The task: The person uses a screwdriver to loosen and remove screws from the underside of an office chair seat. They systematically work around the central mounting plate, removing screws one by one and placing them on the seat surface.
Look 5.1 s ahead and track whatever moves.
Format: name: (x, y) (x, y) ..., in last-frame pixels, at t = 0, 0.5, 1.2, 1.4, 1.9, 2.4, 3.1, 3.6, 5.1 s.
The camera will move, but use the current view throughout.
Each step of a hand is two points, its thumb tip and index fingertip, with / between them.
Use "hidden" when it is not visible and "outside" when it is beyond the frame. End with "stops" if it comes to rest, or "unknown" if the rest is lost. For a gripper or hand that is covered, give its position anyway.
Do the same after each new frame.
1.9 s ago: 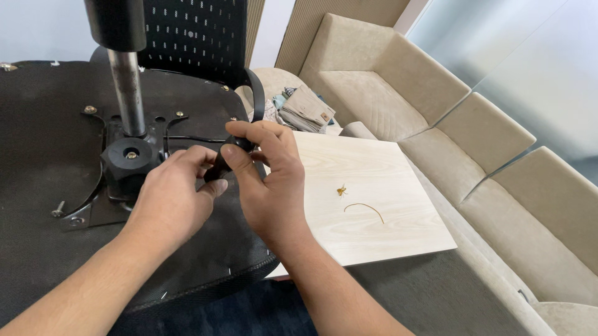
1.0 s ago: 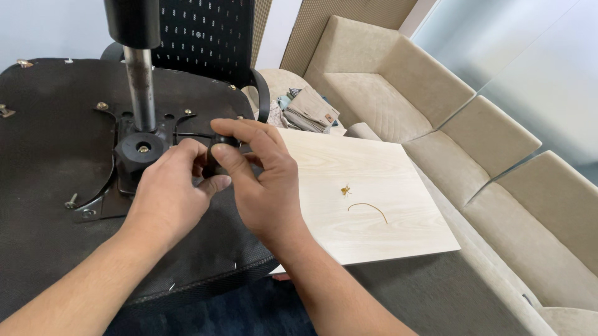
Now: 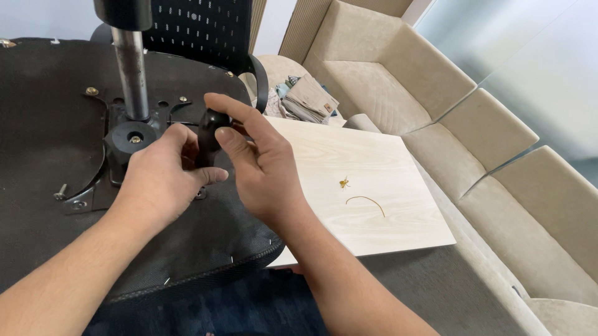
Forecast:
left hand: (223, 176)/(194, 158) (211, 169)/(200, 154) (220, 170)/(208, 154) (220, 169)/(201, 154) (223, 174)/(200, 161) (228, 175)/(199, 159) (226, 165)/(209, 159) (221, 165)/(209, 154) (220, 166)/(208, 150)
right hand: (219, 134)/(212, 102) (197, 148)/(191, 114) (208, 127)/(202, 98) (200, 133)/(197, 109) (206, 141)/(208, 116) (219, 135)/(217, 110) (220, 129)/(220, 95) (214, 131)/(210, 95) (214, 136)/(215, 96)

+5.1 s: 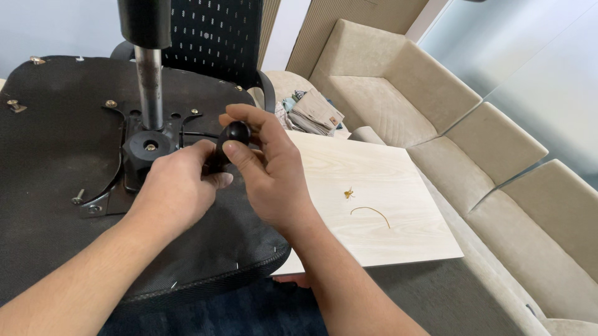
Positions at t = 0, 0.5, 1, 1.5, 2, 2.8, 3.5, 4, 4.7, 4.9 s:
left hand: (232, 174)/(221, 158) (226, 174)/(214, 150) (231, 174)/(214, 156) (226, 175)/(218, 157) (226, 171)/(217, 157) (216, 169)/(210, 164) (235, 170)/(224, 158) (241, 172)/(224, 154) (235, 169)/(225, 154) (235, 182)/(214, 169)
right hand: (229, 145)/(230, 108) (231, 137)/(227, 105) (215, 139)/(209, 112) (223, 133)/(223, 103) (217, 136)/(222, 105) (214, 143)/(219, 110) (233, 135)/(234, 109) (237, 137)/(237, 108) (240, 135)/(242, 104) (230, 144)/(237, 118)

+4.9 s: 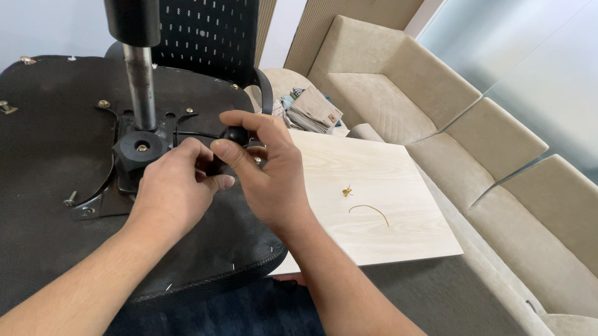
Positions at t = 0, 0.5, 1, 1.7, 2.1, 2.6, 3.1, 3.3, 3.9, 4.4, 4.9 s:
right hand: (219, 144)/(226, 117) (211, 153)/(212, 125) (213, 144)/(213, 113) (216, 144)/(208, 111) (208, 146)/(206, 117) (205, 147)/(201, 116) (208, 151)/(210, 122) (219, 144)/(216, 114) (223, 142)/(221, 112) (226, 142)/(222, 116) (220, 148)/(225, 115)

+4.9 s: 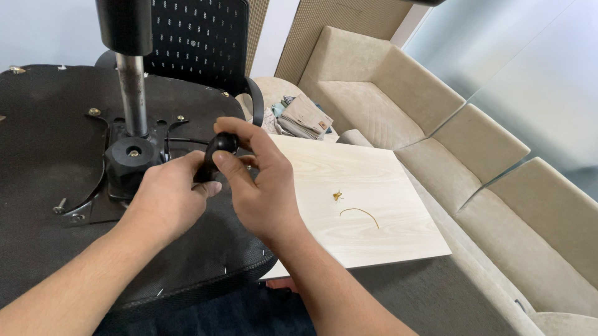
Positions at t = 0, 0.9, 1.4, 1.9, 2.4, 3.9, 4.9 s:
black-handled screwdriver: (207, 168) (208, 163) (200, 157) (209, 157) (217, 160) (217, 163) (203, 162)
left hand: (221, 185)/(209, 173) (221, 179)/(205, 164) (216, 178)/(190, 170) (215, 177)/(198, 162) (217, 178)/(209, 164) (228, 180)/(216, 169) (218, 182)/(203, 165)
right hand: (216, 154)/(220, 122) (220, 141)/(210, 118) (207, 138)/(193, 110) (208, 130)/(205, 106) (230, 133)/(228, 107) (226, 136)/(230, 112) (206, 149)/(200, 116)

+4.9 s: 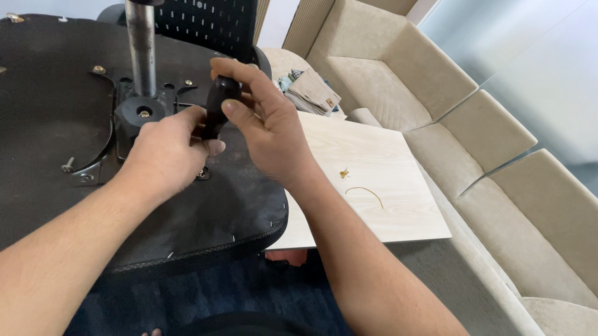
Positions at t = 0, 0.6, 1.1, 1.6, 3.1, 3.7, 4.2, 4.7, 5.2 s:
black-handled screwdriver: (214, 121) (242, 123) (261, 136) (272, 132) (251, 168) (258, 220) (272, 211) (275, 173) (306, 236)
black office chair seat with post: (128, 136) (128, 136) (128, 136) (128, 136) (128, 136) (145, 143) (142, 138) (132, 127) (146, 134)
long metal screw: (204, 172) (204, 169) hidden hidden (74, 169) (95, 175) stops
left hand: (227, 144)/(212, 126) (199, 171)/(203, 147) (205, 171)/(190, 172) (207, 163)/(181, 179) (58, 160)/(51, 155) (18, 183)/(9, 204) (38, 201)/(50, 233) (73, 213)/(29, 256) (147, 229)/(126, 260)
right hand: (219, 106)/(215, 69) (257, 106)/(254, 79) (286, 116)/(286, 93) (301, 111)/(302, 91) (302, 142)/(301, 133) (229, 258)/(253, 191) (262, 242)/(260, 184) (277, 192)/(268, 153) (286, 194)/(290, 167)

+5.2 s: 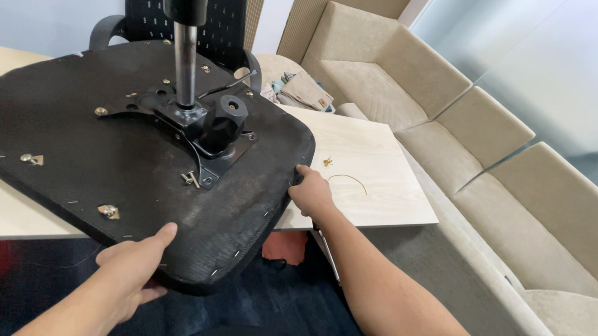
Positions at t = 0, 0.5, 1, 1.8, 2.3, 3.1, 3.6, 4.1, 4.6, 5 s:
black-handled screwdriver: (318, 231) (326, 285) (318, 285) (324, 220) (324, 220) (253, 147) (235, 161) (223, 168) (216, 166) (221, 167)
black office chair seat with post: (170, 138) (193, 147) (182, 135) (161, 130) (165, 128) (160, 137) stops
left hand: (172, 227)/(151, 257) (80, 177)/(51, 199) (63, 193)/(59, 218) (49, 198)/(69, 230) (46, 202)/(70, 235) (196, 202)/(198, 185) (208, 205)/(205, 199) (206, 211)/(200, 208) (211, 212)/(201, 212) (234, 197)/(217, 173)
right hand: (297, 192)/(299, 167) (306, 235)/(314, 216) (288, 229)/(299, 212) (294, 182)/(304, 170) (299, 178)/(304, 174) (266, 102)/(277, 90) (227, 125)/(237, 116) (215, 154)/(221, 142) (205, 149)/(204, 112) (220, 140)/(217, 116)

